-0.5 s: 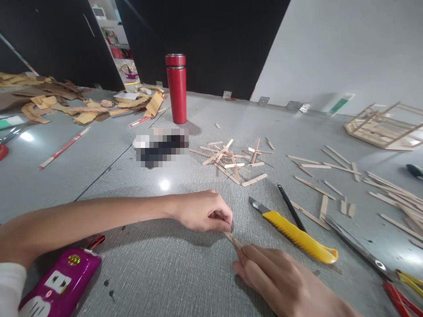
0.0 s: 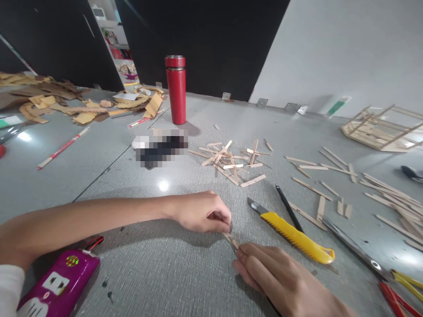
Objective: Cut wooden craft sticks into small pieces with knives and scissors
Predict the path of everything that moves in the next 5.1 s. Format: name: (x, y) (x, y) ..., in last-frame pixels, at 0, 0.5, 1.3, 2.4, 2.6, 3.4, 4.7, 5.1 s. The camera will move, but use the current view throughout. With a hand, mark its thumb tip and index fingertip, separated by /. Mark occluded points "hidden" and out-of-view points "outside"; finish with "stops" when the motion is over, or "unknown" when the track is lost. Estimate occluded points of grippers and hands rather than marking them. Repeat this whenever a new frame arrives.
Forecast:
slim black and gold craft knife: (271, 303) (272, 299) hidden (270, 292) (270, 295) (270, 292) (271, 289) (271, 288)
right hand: (245, 263)/(239, 274) (242, 261)/(247, 286) unknown

